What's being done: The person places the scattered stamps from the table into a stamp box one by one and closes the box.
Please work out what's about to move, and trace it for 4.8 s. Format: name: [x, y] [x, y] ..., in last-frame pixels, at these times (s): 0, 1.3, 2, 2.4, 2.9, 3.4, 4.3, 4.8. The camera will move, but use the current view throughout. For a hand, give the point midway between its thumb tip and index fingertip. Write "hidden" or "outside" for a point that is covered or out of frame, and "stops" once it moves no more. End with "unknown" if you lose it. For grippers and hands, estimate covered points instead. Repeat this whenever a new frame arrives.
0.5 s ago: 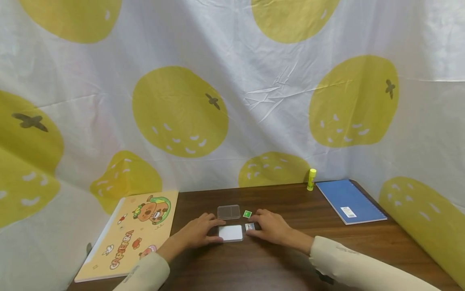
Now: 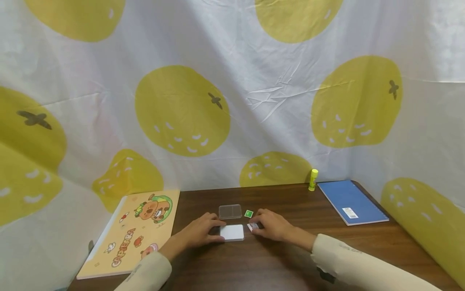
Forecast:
white stamp with red picture: [253, 227] [255, 226] [242, 223] [233, 230] [227, 233] stops
right hand: [253, 222] [256, 218] [244, 215] [236, 222] [233, 223] [232, 225] [234, 220] [242, 210]

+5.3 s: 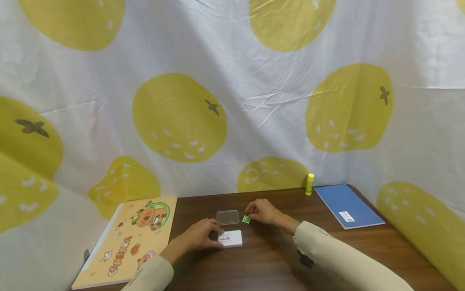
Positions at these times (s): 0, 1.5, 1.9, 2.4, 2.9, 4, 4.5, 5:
small green stamp: [246, 219] [247, 229] [247, 232] stops
right hand: [249, 211] [249, 224] [249, 227] stops

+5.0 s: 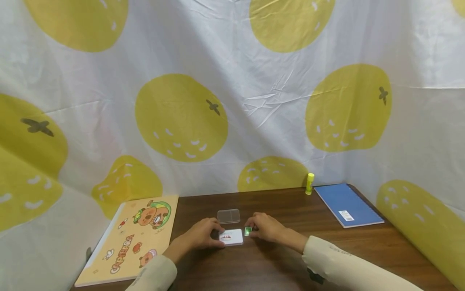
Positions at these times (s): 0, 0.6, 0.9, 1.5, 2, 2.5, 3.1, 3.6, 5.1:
small green stamp: [248, 231] [248, 231] [248, 232] [247, 232] [247, 233] [248, 229] [245, 227] [239, 230] [237, 235]
right hand: [250, 227] [249, 227] [249, 226] [249, 227] [249, 225] [250, 221] [248, 218] [241, 222] [240, 227]

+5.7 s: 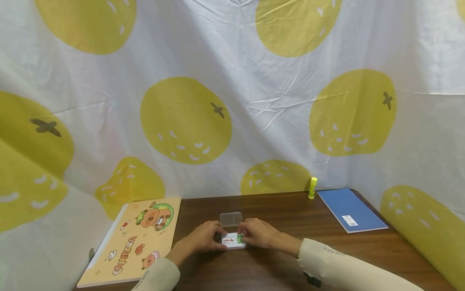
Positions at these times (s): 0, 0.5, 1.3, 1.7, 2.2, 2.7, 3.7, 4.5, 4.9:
clear plastic box lid: [231, 219] [231, 219] [231, 219] [231, 219] [231, 219] [232, 219] [233, 221] [233, 223] [233, 230]
left hand: [230, 237] [230, 236] [230, 231] [229, 225] [227, 220] [227, 217] [230, 220] [230, 222] [230, 229]
right hand: [243, 231] [243, 233] [244, 228] [246, 222] [246, 218] [245, 216] [242, 218] [244, 220] [244, 226]

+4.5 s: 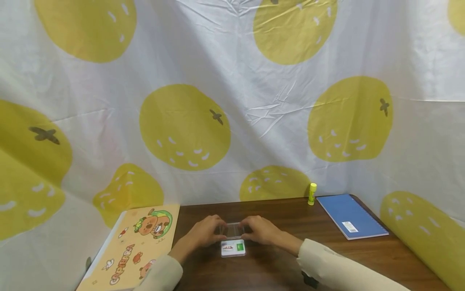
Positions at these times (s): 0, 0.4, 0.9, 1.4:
clear plastic box lid: [232, 230] [233, 238] [233, 245] hidden
left hand: [230, 229] [230, 236] [230, 242] unknown
right hand: [243, 227] [243, 233] [243, 240] unknown

